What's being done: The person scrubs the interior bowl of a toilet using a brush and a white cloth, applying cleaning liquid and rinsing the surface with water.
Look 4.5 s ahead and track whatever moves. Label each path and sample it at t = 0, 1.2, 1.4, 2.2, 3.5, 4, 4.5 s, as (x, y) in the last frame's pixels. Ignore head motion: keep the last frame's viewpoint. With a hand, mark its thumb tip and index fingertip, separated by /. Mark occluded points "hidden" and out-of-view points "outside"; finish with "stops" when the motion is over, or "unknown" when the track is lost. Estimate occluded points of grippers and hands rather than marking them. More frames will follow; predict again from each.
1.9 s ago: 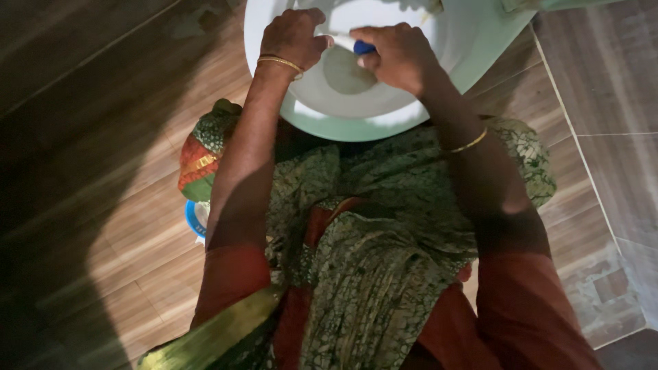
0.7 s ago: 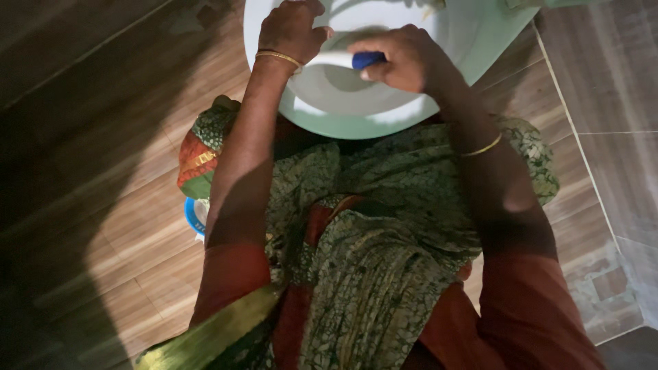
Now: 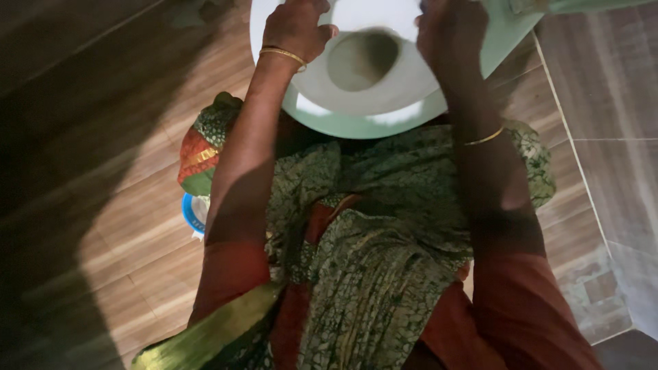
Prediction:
white toilet brush with blue handle: (422, 6) (413, 79) (394, 84) (357, 60) (357, 41) (361, 32) (366, 28)
right hand: (419, 17)/(427, 13) (421, 77)/(414, 75) (412, 80)/(403, 75) (364, 71)/(360, 60) (367, 58)/(360, 27) (364, 53)/(363, 20) (367, 51)/(367, 19)

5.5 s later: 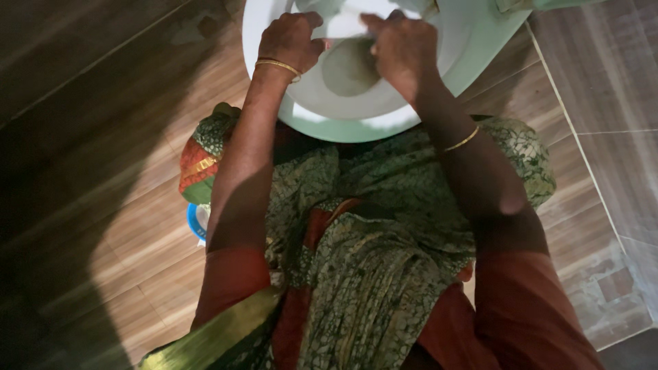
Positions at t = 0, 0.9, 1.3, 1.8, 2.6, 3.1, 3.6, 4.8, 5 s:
white toilet brush with blue handle: (367, 26) (408, 74) (385, 85) (379, 85) (352, 75) (356, 84) (350, 78) (343, 75) (351, 84)
right hand: (377, 48)/(366, 23) (416, 73)/(409, 66) (401, 88)/(388, 76) (391, 90)/(380, 79) (366, 84)/(355, 70) (368, 91)/(356, 79) (364, 86)/(349, 72) (351, 89)/(340, 66) (360, 97)/(345, 77)

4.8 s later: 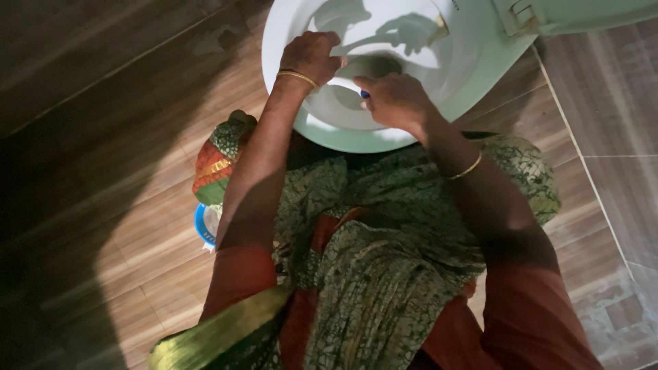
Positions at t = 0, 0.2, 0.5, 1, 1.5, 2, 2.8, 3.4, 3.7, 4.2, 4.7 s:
white toilet brush with blue handle: (358, 89) (365, 98) (358, 93) (361, 96) (366, 100) (373, 102) stops
right hand: (365, 103)/(355, 81) (374, 110)/(360, 91) (369, 107)/(364, 93) (370, 108)/(360, 94) (377, 110)/(368, 97) (386, 112)/(374, 102) (387, 111)/(380, 107) stops

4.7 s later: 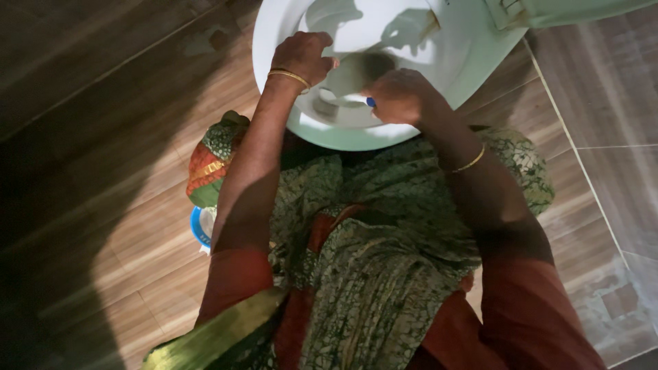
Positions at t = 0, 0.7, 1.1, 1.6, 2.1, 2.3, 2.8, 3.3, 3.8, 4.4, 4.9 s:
white toilet brush with blue handle: (364, 100) (373, 103) (370, 102) (370, 102) (371, 102) (357, 94) (353, 91) (353, 91) (352, 90) (358, 95) (353, 92)
right hand: (381, 109)/(373, 103) (389, 115)/(376, 105) (387, 115)/(372, 104) (388, 117)/(371, 100) (386, 117)/(367, 99) (371, 108)/(356, 94) (365, 103)/(347, 86) (363, 104)/(349, 86) (363, 99)/(348, 85) (371, 107)/(357, 91) (361, 104)/(351, 87)

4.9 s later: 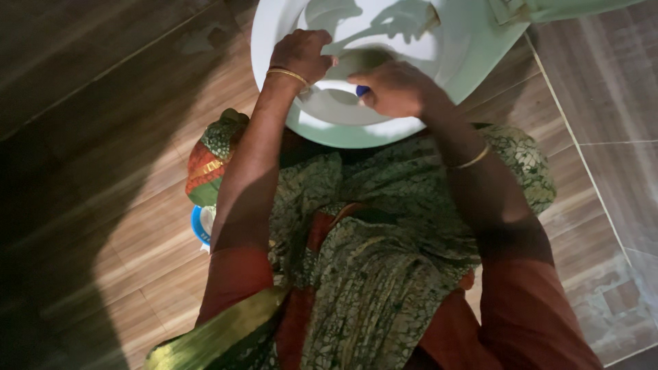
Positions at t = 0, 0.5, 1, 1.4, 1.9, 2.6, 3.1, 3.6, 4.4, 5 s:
right hand: (361, 100)/(352, 84) (358, 97)/(348, 78) (354, 94)/(342, 71) (356, 98)/(345, 79) (365, 106)/(353, 89) (363, 103)/(351, 88) (361, 103)/(349, 86) (364, 106)/(353, 89) (359, 97)/(346, 78) (360, 100)/(354, 86)

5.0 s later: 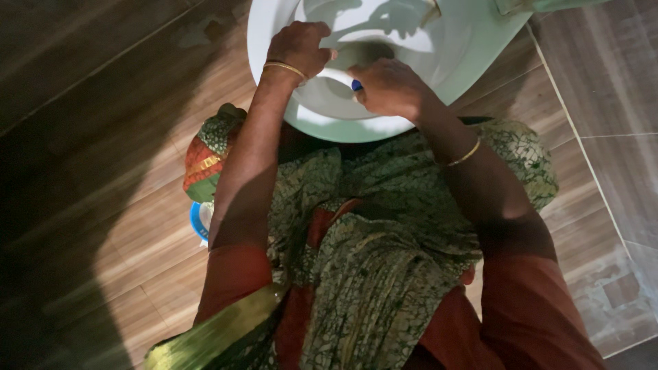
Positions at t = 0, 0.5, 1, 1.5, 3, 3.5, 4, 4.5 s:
white toilet brush with blue handle: (350, 82) (347, 76) (344, 75) (342, 81) (362, 95) (376, 93) (382, 93) (382, 91)
right hand: (358, 93)/(352, 79) (354, 88)/(347, 68) (349, 87)/(341, 60) (351, 97)/(345, 74) (398, 106)/(370, 92) (392, 98)/(380, 93) stops

